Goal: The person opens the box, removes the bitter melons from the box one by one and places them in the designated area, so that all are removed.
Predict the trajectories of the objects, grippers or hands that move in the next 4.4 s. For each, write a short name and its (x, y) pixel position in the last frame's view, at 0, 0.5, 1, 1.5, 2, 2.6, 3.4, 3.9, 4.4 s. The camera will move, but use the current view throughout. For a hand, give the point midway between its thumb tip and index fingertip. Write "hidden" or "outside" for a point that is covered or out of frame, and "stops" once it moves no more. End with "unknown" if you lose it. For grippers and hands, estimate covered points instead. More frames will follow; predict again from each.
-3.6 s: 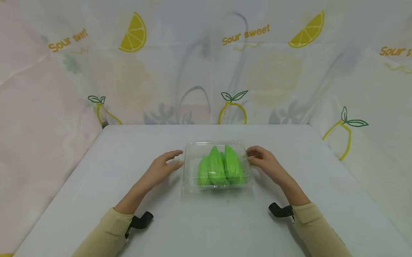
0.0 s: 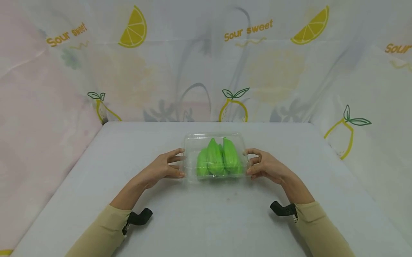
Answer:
left hand: (181, 161) (181, 160) (181, 161) (180, 160) (181, 160) (180, 162) (181, 164) (181, 167) (181, 170)

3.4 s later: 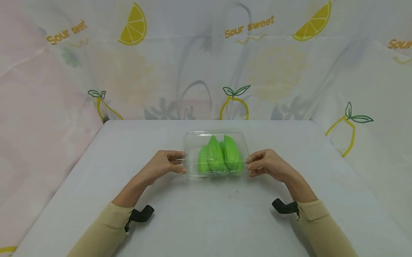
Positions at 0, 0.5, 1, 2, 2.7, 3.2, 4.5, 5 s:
right hand: (244, 166) (244, 166) (244, 166) (246, 166) (246, 157) (247, 154) (249, 137) (248, 131)

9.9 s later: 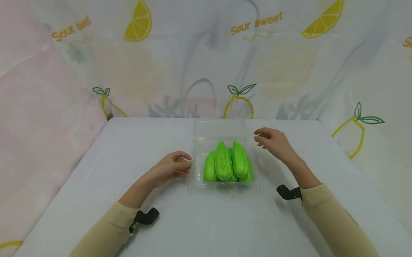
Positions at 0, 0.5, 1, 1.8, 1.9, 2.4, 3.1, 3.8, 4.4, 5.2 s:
green bitter melon: (240, 160) (240, 160) (239, 160) (242, 155) (244, 152) (256, 142) (263, 142) (256, 146) stops
right hand: (251, 136) (239, 146) (231, 157) (238, 154) (240, 152) (252, 141) (259, 141) (252, 145) (252, 145) (256, 142)

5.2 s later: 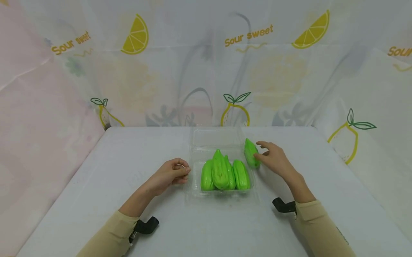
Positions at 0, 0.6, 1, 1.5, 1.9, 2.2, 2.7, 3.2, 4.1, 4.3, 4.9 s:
green bitter melon: (220, 170) (220, 170) (220, 170) (220, 170) (220, 170) (221, 170) (221, 168) (230, 157) (255, 141) (261, 141) (266, 146)
right hand: (253, 149) (242, 147) (228, 156) (215, 168) (211, 173) (214, 173) (217, 172) (228, 162) (254, 144) (259, 143) (264, 148)

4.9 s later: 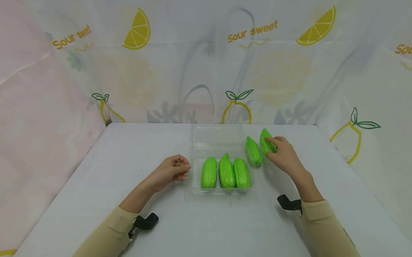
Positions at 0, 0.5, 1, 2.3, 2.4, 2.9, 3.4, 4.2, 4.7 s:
right hand: (265, 146) (264, 149) (262, 149) (254, 145) (250, 146) (237, 155) (232, 167) (228, 176) (230, 172)

